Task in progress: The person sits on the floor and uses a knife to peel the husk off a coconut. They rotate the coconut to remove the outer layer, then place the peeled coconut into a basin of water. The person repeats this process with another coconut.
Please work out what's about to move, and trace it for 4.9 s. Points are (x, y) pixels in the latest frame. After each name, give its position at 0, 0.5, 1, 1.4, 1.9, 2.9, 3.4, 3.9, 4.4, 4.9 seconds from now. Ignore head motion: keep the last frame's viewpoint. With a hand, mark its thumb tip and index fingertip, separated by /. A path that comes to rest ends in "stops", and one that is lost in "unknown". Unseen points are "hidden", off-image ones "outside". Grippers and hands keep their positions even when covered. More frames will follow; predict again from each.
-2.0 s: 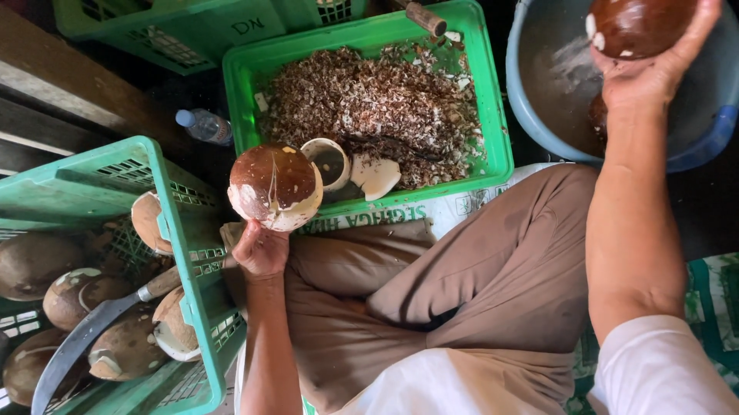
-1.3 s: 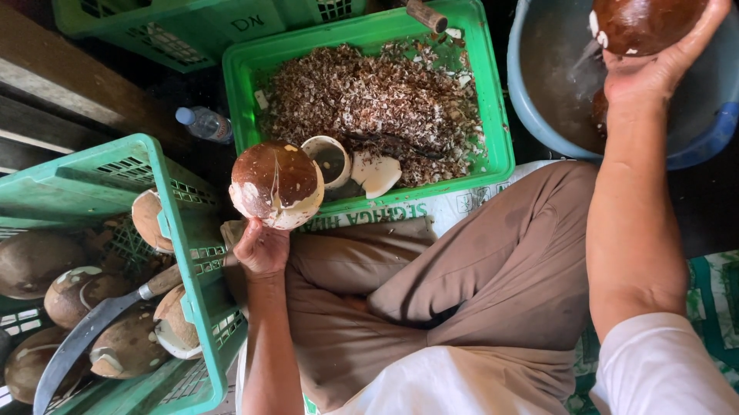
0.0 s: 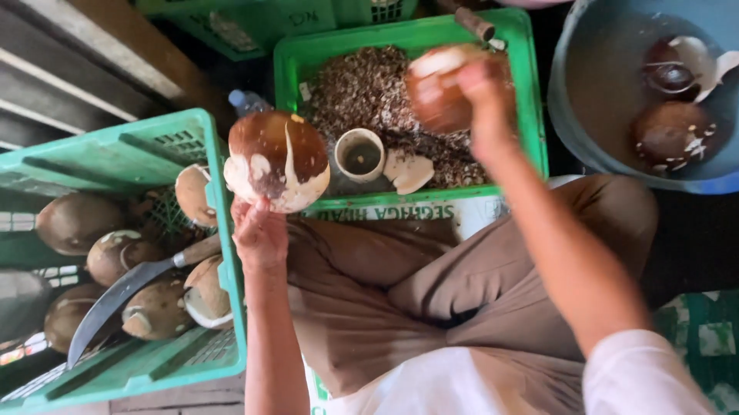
partly peeled coconut: (277, 161) (294, 160) (347, 158) (349, 150) (348, 141) (359, 151) (348, 145) (353, 148) (343, 145) (352, 143)
brown coconut piece: (450, 89) (360, 141) (388, 157) (378, 145) (369, 146) hidden hidden hidden hidden hidden
small dark peeling knife: hidden hidden hidden hidden hidden (439, 141) (414, 101) (349, 116) (324, 135) (327, 113)
left hand: (264, 201)/(253, 162) (305, 188)/(275, 158) (332, 141)/(338, 157) (324, 127)/(326, 152) (385, 162)/(316, 114) (374, 196)/(357, 110) (383, 158)/(306, 122) (388, 170)/(333, 111) (369, 151)/(330, 110) (386, 157)/(333, 122)
right hand: (466, 78)/(460, 65) (351, 151)/(373, 112) (399, 129)/(378, 86) (380, 121)/(375, 101) (376, 124)/(377, 101) (453, 168)/(454, 143) (433, 141)/(439, 116) (367, 142)/(371, 120) (335, 136)/(343, 133) (333, 114)/(333, 109)

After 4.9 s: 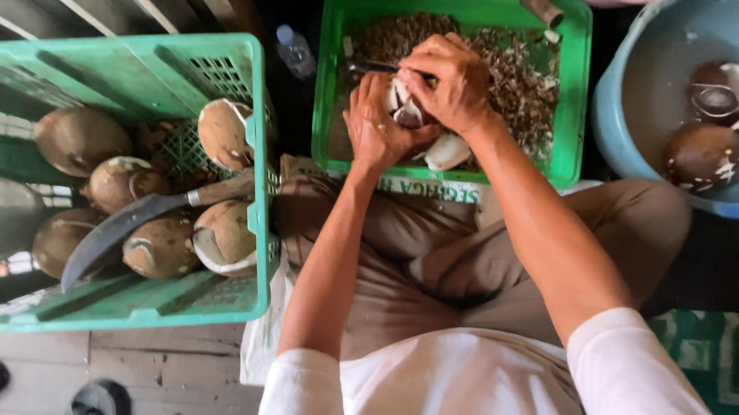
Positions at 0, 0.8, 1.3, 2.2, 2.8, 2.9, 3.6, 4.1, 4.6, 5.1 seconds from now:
partly peeled coconut: (404, 106) (402, 105) (400, 99) (402, 112) (412, 110) (404, 104) (415, 108) (420, 109) (418, 109) (395, 107)
small dark peeling knife: (387, 68) (372, 105) (373, 104) (376, 101) (458, 92) (391, 93) (471, 96) (451, 98) (449, 89) (367, 95)
left hand: (437, 127)/(389, 80) (421, 108)/(392, 74) (419, 116)/(387, 62) (420, 101)/(404, 82) (440, 134)/(400, 67) (429, 125)/(400, 69) (445, 124)/(393, 70) (432, 141)/(412, 64) (438, 136)/(397, 71) (409, 100)/(408, 89)
right hand: (402, 67)/(401, 63) (391, 104)/(389, 100) (413, 86)/(403, 84) (385, 101)/(388, 93) (440, 88)/(438, 84) (409, 103)/(407, 94) (449, 90)/(447, 88) (452, 108)/(449, 109) (455, 101)/(450, 100) (388, 94)/(389, 90)

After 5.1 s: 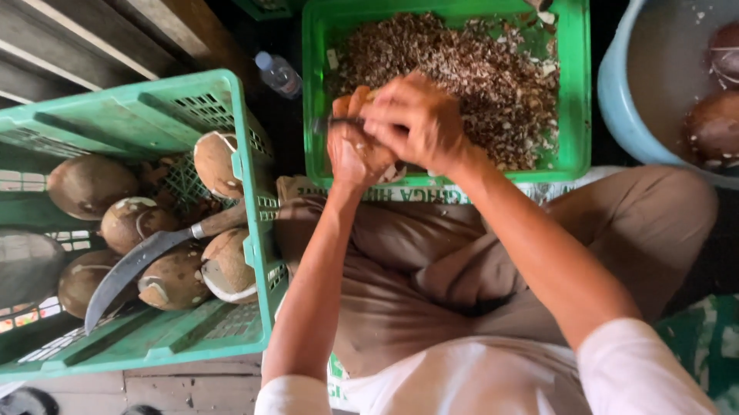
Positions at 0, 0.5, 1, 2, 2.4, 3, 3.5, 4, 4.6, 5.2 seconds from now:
partly peeled coconut: (375, 129) (384, 123) (381, 118) (399, 121) (398, 121) (381, 123) (388, 123) (394, 112) (390, 123) (396, 126)
small dark peeling knife: (344, 122) (369, 90) (394, 92) (437, 94) (426, 102) (378, 105) (392, 92) (406, 79) (369, 118) (426, 101)
left hand: (389, 121)/(387, 109) (416, 134)/(375, 109) (417, 138)/(370, 89) (427, 145)/(366, 96) (423, 147)/(376, 90) (417, 139)/(379, 91) (420, 147)/(384, 98) (420, 129)/(375, 78) (417, 139)/(377, 90) (425, 139)/(384, 94)
right hand: (365, 119)/(367, 114) (382, 95)/(382, 86) (388, 107)/(391, 107) (436, 108)/(432, 111) (425, 110)/(426, 104) (375, 111)/(377, 108) (386, 106)/(386, 105) (405, 86)/(403, 76) (388, 121)/(384, 114) (413, 99)/(409, 97)

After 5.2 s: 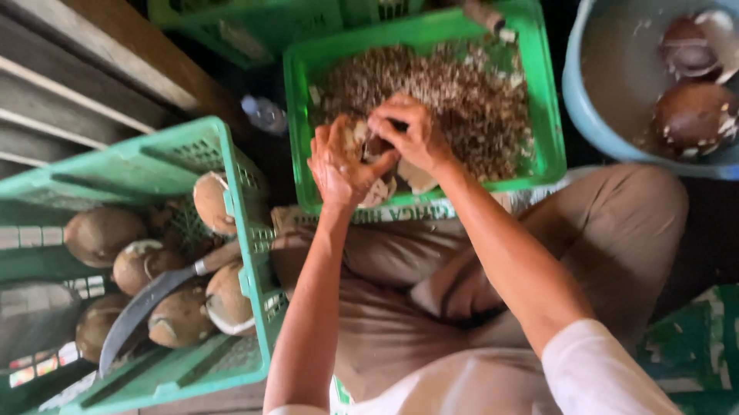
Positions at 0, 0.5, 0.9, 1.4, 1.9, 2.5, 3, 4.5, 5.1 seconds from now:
partly peeled coconut: (365, 148) (370, 140) (370, 147) (359, 152) (364, 146) (373, 140) (374, 145) (379, 139) (378, 138)
small dark peeling knife: (387, 122) (394, 117) (406, 127) (335, 143) (373, 132) (412, 121) (403, 120) (395, 102) (392, 113)
left hand: (394, 157)/(350, 119) (388, 159)/(344, 114) (397, 173)/(346, 109) (385, 149)/(358, 126) (393, 161)/(359, 120) (395, 161)/(353, 114) (400, 175)/(365, 108) (400, 169)/(367, 106) (406, 162)/(366, 107)
right hand: (374, 122)/(371, 120) (395, 120)/(398, 125) (397, 134)/(397, 132) (349, 143)/(347, 137) (370, 130)/(369, 130) (395, 124)/(395, 123) (402, 130)/(400, 126) (404, 117)/(403, 121) (392, 121)/(392, 116)

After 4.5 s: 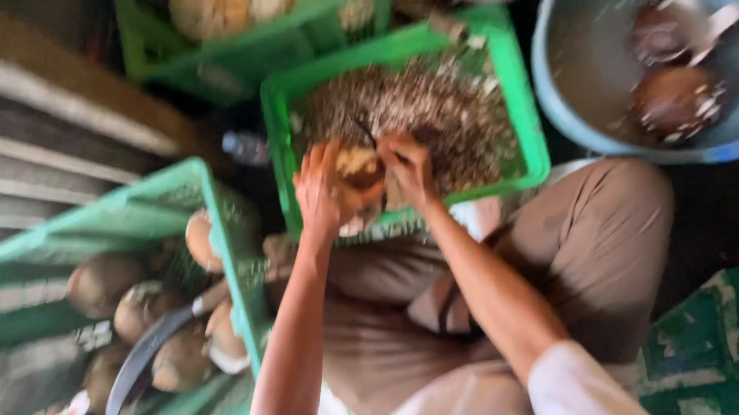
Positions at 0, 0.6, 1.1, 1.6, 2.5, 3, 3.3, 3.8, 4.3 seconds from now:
partly peeled coconut: (358, 171) (357, 170) (357, 180) (359, 171) (348, 172) (346, 187) (345, 185) (351, 168) (356, 173)
small dark peeling knife: (369, 134) (367, 144) (381, 146) (387, 162) (377, 143) (319, 175) (338, 165) (373, 145) (393, 142)
left hand: (382, 197)/(343, 141) (387, 190)/(341, 142) (373, 215)/(350, 147) (386, 198)/(346, 146) (381, 184)/(299, 138) (381, 190)/(331, 151) (380, 189)/(345, 155) (381, 186)/(332, 149) (386, 206)/(343, 131)
right hand: (380, 147)/(380, 150) (368, 153)/(368, 147) (389, 153)/(386, 153) (377, 158)/(371, 149) (380, 154)/(381, 152) (339, 161)/(343, 166) (333, 170)/(342, 176) (361, 146)/(361, 150) (387, 145)/(389, 152)

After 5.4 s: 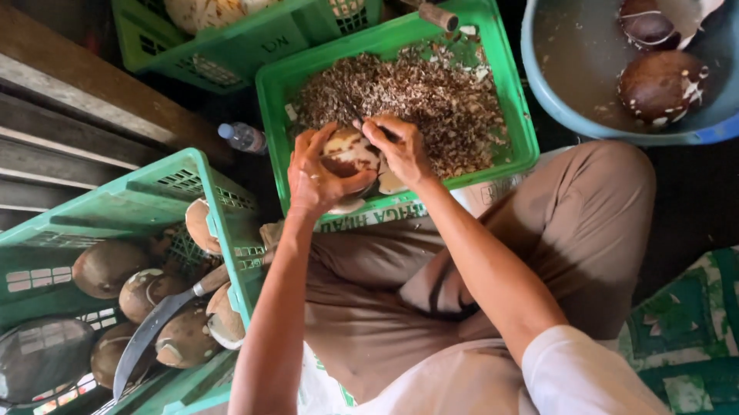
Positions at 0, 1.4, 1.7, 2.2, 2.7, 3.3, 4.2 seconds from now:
small dark peeling knife: (376, 129) (349, 134) (380, 139) (384, 148) (353, 125) (374, 129) hidden
left hand: (372, 181)/(337, 127) (371, 184)/(334, 131) (372, 176)/(336, 126) (352, 172)/(334, 125) (364, 184)/(334, 135) (370, 195)/(314, 117) (364, 196)/(324, 128)
right hand: (363, 128)/(362, 129) (351, 139)/(354, 140) (364, 132)/(367, 139) (368, 139)/(369, 139) (363, 134)/(364, 141) (372, 140)/(370, 143) (325, 139)/(328, 144)

